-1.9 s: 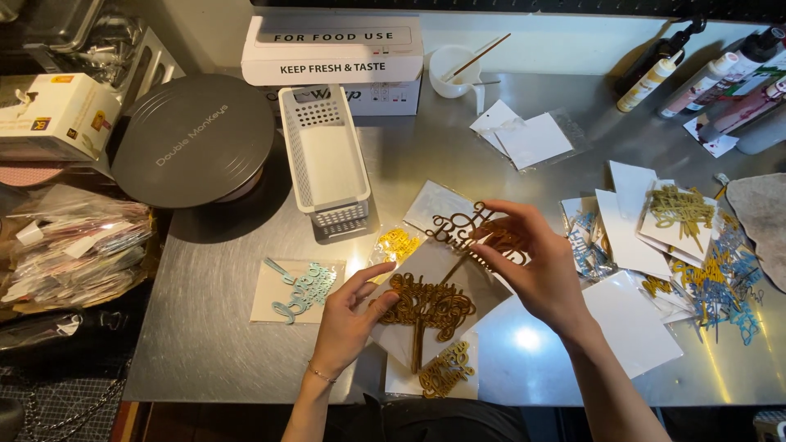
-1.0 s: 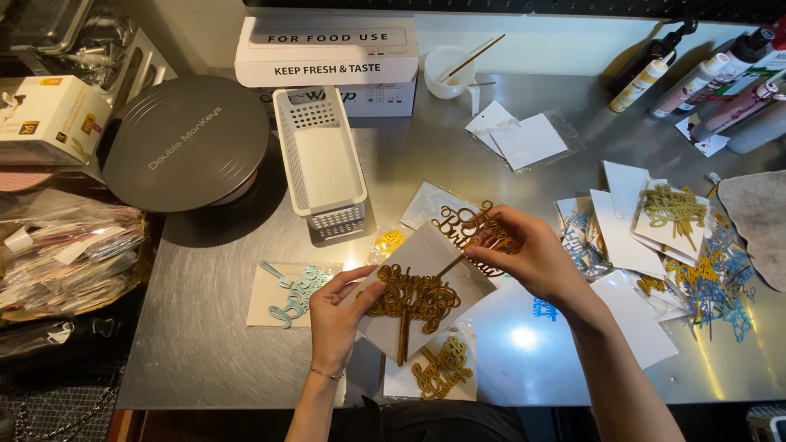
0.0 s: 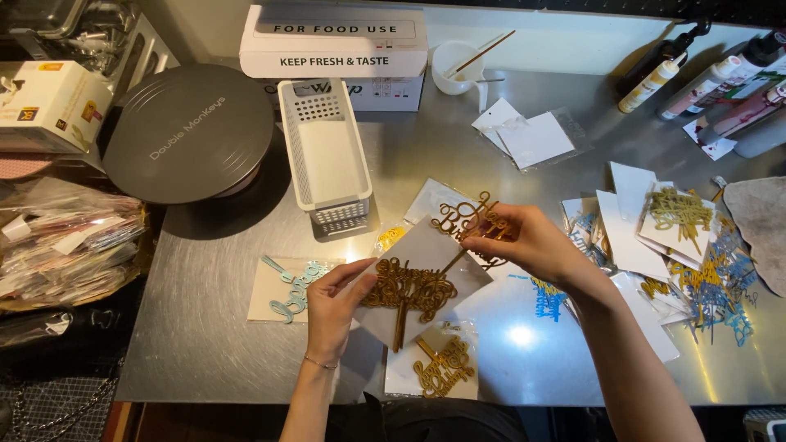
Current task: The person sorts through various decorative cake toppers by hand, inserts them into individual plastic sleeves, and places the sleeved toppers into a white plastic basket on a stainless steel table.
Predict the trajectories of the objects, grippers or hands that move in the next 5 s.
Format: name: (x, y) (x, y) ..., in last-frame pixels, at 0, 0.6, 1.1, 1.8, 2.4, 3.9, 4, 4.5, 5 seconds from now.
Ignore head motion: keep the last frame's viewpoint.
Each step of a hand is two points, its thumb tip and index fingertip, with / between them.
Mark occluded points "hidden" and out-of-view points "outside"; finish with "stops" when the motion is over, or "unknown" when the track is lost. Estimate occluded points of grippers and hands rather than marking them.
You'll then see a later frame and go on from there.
rose-gold Happy Birthday topper: (473, 225) (452, 215) (446, 211) (443, 212) (446, 213) (429, 244) (430, 244) (422, 236) (420, 227)
clear sleeve with stack of dark gold toppers: (415, 284) (441, 250) (446, 249) (444, 248) (445, 250) (438, 256) (439, 257) (435, 253) (433, 253)
left hand: (378, 274)/(372, 258) (407, 250)/(393, 223) (436, 231)/(442, 223) (433, 226)/(434, 227) (432, 229)/(434, 227) (422, 260)/(427, 262) (422, 261)/(427, 263) (413, 255)/(420, 261) (408, 244)/(412, 251)
right hand: (457, 246)/(469, 242) (452, 231)/(454, 220) (445, 224)/(447, 215) (448, 228)/(447, 212) (444, 231)/(449, 217) (449, 251)/(448, 250) (448, 245)/(449, 246) (447, 234)/(454, 238) (438, 234)/(445, 237)

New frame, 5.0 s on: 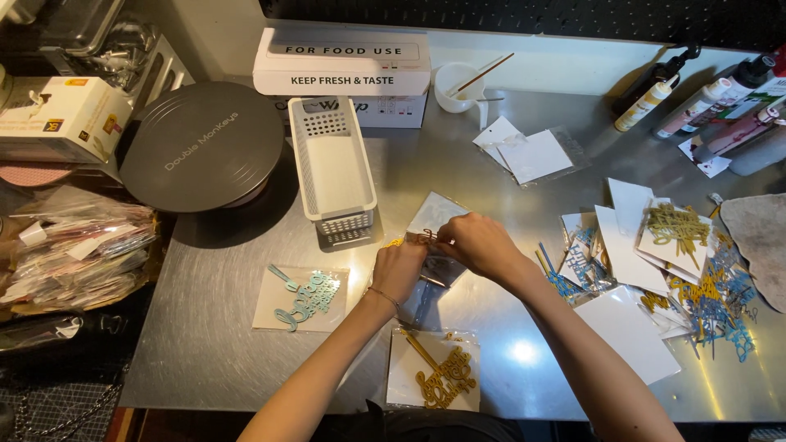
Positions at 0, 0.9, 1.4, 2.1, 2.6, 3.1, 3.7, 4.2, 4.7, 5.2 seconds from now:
rose-gold Happy Birthday topper: (426, 238) (436, 228) (432, 219) (432, 215) (436, 233) hidden hidden hidden hidden hidden
clear sleeve with stack of dark gold toppers: (438, 265) (442, 255) (446, 249) (450, 250) (447, 255) (464, 248) (620, 332) (554, 367) (458, 322) (453, 336)
sleeve of gold toppers on white card: (435, 370) (435, 370) (435, 370) (435, 370) (435, 370) (435, 370) (440, 370) (476, 351) (454, 312) (454, 329)
left hand: (413, 255)/(417, 263) (417, 252)/(423, 256) (422, 247)/(425, 252) (427, 242)/(430, 247) (430, 248)/(433, 254) (447, 231)/(453, 230) (457, 398)/(455, 322) (489, 340)/(470, 330) (447, 323)/(442, 306) (415, 344)/(427, 325)
right hand: (444, 246)/(450, 249) (458, 230)/(461, 228) (452, 215)/(455, 213) (449, 214)/(452, 208) (450, 239)/(457, 237) (479, 238)/(475, 240) (667, 322)/(668, 334) (581, 314)/(559, 316) (464, 329)/(492, 286) (457, 361)/(454, 292)

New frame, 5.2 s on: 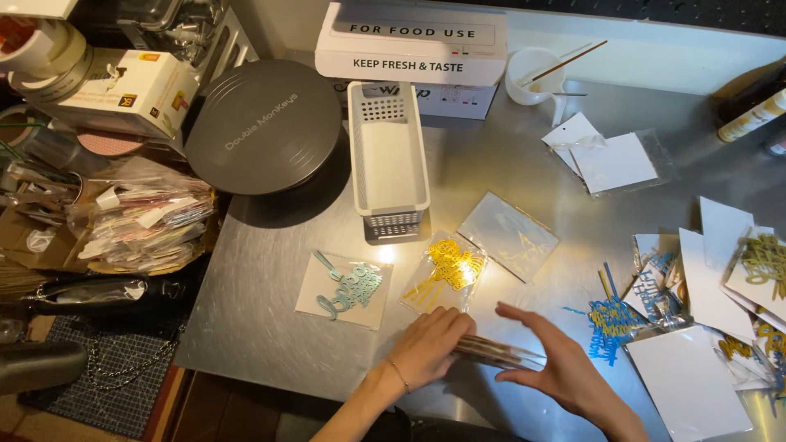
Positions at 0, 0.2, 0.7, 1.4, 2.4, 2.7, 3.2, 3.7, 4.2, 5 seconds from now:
clear sleeve with stack of dark gold toppers: (494, 354) (481, 330) (418, 131) (414, 207) (406, 215) (402, 235) (379, 208) (375, 215) (376, 214) (376, 255)
sleeve of teal toppers: (344, 289) (344, 289) (345, 295) (312, 335) (331, 247) (355, 257) (394, 279) (393, 265) (371, 287) (361, 283)
white perforated plastic basket: (388, 152) (388, 152) (388, 152) (380, 230) (373, 246) (373, 246) (367, 253) (362, 249) (359, 257) (379, 260)
left hand: (452, 354)/(468, 338) (431, 344)/(428, 289) (365, 342)/(369, 294) (277, 335)/(292, 316) (341, 189)/(333, 203) (366, 188)/(374, 201) (403, 269)/(410, 257) (408, 297)/(415, 290) (377, 287)/(374, 273) (364, 316)/(371, 301)
right hand: (496, 383)/(501, 308) (505, 350)/(510, 335) (432, 147)/(442, 124) (422, 216)/(435, 205) (407, 220)/(429, 207) (401, 244)/(427, 242) (395, 222)/(402, 202) (387, 219)/(398, 199) (374, 213)/(386, 182) (383, 253)/(381, 229)

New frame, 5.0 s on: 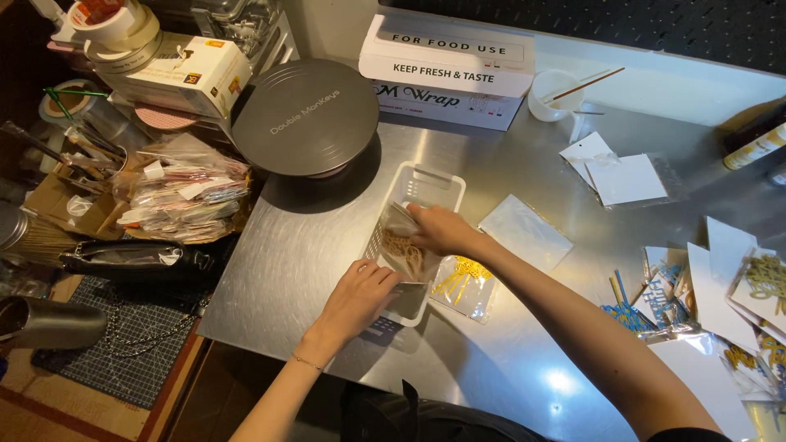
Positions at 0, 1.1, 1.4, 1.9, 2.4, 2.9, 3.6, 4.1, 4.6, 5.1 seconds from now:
clear sleeve with stack of dark gold toppers: (404, 242) (431, 183) (435, 182) stops
sleeve of teal toppers: (391, 264) (412, 198) (422, 185) (429, 189) (429, 189) hidden hidden hidden hidden hidden
white perforated plastic basket: (408, 246) (411, 218) stops
sleeve of shiny yellow-gold toppers: (465, 282) (465, 282) (465, 282) (465, 282) (470, 270) (486, 290) (553, 187) stops
large plastic sleeve with white card: (706, 383) (706, 383) (706, 383) (706, 383) (706, 383) (706, 383) (714, 382) (765, 421) (688, 387) (612, 379)
bunch of loose gold and blue toppers: (626, 314) (626, 314) (626, 314) (626, 314) (626, 314) (626, 314) (626, 314) (614, 322) (590, 293) (603, 288)
blue Happy Birthday topper: (614, 346) (614, 346) (614, 346) (614, 346) (614, 346) (614, 346) (614, 346) (656, 345) (696, 331) outside
left hand: (391, 295)/(400, 280) (418, 193)/(413, 196) (426, 180)/(422, 185) (415, 178)/(405, 192) (492, 317)/(468, 291) (484, 317)/(457, 298) (554, 208)/(523, 209) (620, 347)/(615, 317) (575, 308)/(582, 296) (578, 279)/(578, 277)
right hand: (412, 240)/(411, 219) (435, 184)/(450, 174) (436, 184)/(452, 174) (517, 162)/(502, 158) (475, 291)/(494, 292) (506, 330)/(511, 310) (713, 384)/(728, 376) outside (708, 413)/(701, 409) (714, 315)/(689, 306)

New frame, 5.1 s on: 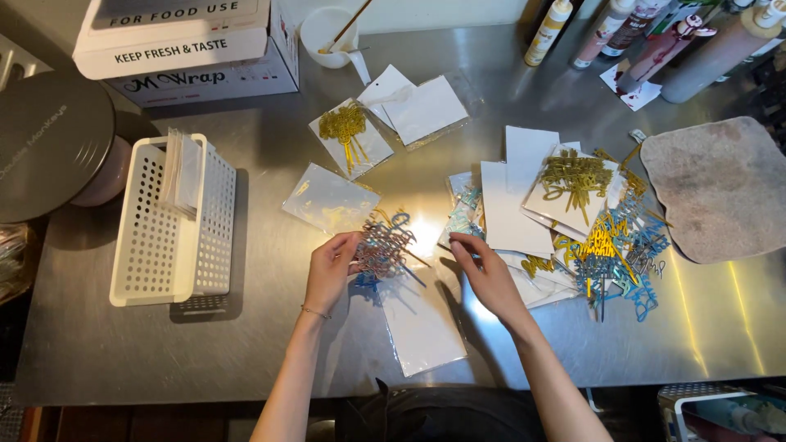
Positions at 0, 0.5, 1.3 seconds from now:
bunch of loose gold and blue toppers: (388, 237) (415, 255) (418, 256)
mirrored pinkish-silver script topper: (382, 252) (407, 264) (300, 207)
left hand: (355, 237)/(362, 233) (393, 259)/(381, 253) (289, 227)/(284, 228)
right hand: (452, 244)/(449, 236) (429, 265)/(426, 268) (437, 270)/(441, 261)

